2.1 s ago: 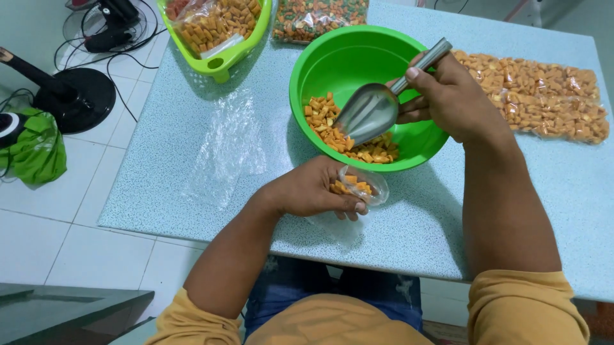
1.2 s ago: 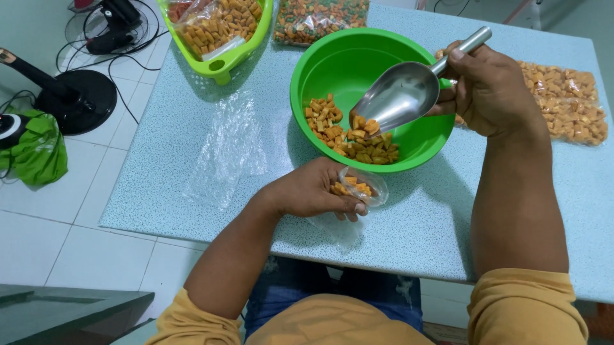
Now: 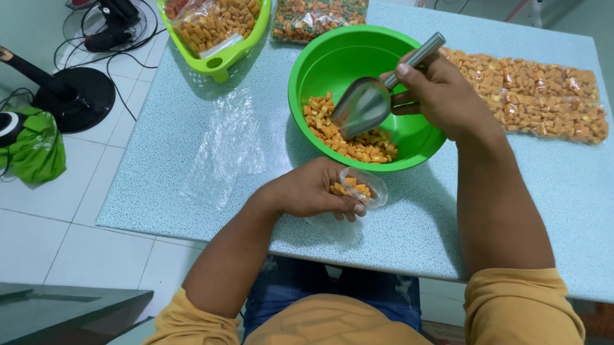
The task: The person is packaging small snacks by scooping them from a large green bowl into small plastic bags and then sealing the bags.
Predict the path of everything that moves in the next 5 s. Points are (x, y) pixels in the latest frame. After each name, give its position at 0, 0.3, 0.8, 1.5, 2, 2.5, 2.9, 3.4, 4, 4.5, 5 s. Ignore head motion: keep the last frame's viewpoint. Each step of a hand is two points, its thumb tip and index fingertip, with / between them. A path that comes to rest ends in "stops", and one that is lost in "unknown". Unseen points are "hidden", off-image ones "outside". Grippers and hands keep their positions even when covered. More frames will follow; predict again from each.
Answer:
metal scoop: (372, 100) (371, 103) (386, 104) (421, 118) (392, 93) (388, 109) (393, 103) (423, 101) (384, 96) (384, 112) (394, 101)
right hand: (398, 69)/(389, 78) (387, 78)/(382, 85) (406, 70)/(400, 77) (453, 73)/(434, 74) (409, 65)/(409, 72) (408, 78)/(402, 79) (414, 71)/(407, 77) (453, 63)/(437, 63) (403, 68)/(402, 71) (401, 82)/(397, 80) (413, 73)/(410, 74)

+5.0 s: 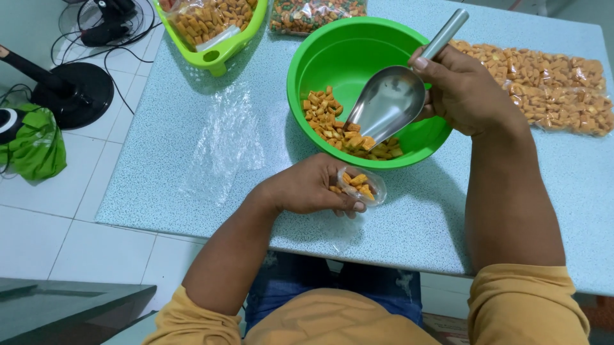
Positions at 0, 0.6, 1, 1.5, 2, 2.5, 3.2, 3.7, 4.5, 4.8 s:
metal scoop: (395, 94) (414, 86) (420, 109) (391, 91) (395, 95) (403, 90) (364, 61) (378, 78) (403, 82) (389, 71)
small clear bag of orange snacks: (356, 186) (356, 187) (356, 187) (356, 187) (356, 188) (357, 187) (356, 183) (352, 177) (342, 181) (343, 194)
left hand: (362, 211)/(373, 198) (361, 211)/(374, 196) (361, 212)/(370, 200) (362, 212)/(371, 200) (360, 212)/(367, 203) (362, 212)/(367, 203) (359, 209)/(367, 199) (357, 201)/(362, 193) (351, 203)/(354, 193) (352, 211)/(357, 196)
right hand: (416, 64)/(412, 65) (438, 52)/(429, 57) (449, 68)/(434, 64) (411, 61)/(413, 62) (414, 63)/(415, 64) (428, 57)/(424, 59) (383, 33)/(382, 35) (395, 44)/(392, 57) (430, 43)/(428, 39) (407, 34)/(409, 40)

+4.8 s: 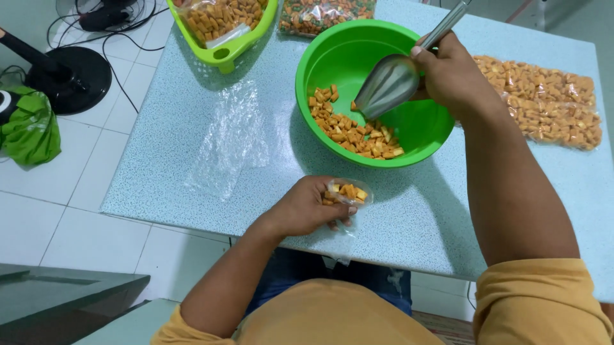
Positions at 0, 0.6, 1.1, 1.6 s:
metal scoop: (395, 79) (382, 90) (403, 80) (399, 116)
left hand: (354, 211)/(359, 197) (353, 211)/(359, 191) (350, 204)/(353, 182) (353, 210)/(355, 190)
right hand: (415, 46)/(417, 51) (397, 57)/(393, 66) (423, 47)/(416, 56) (421, 80)/(417, 72)

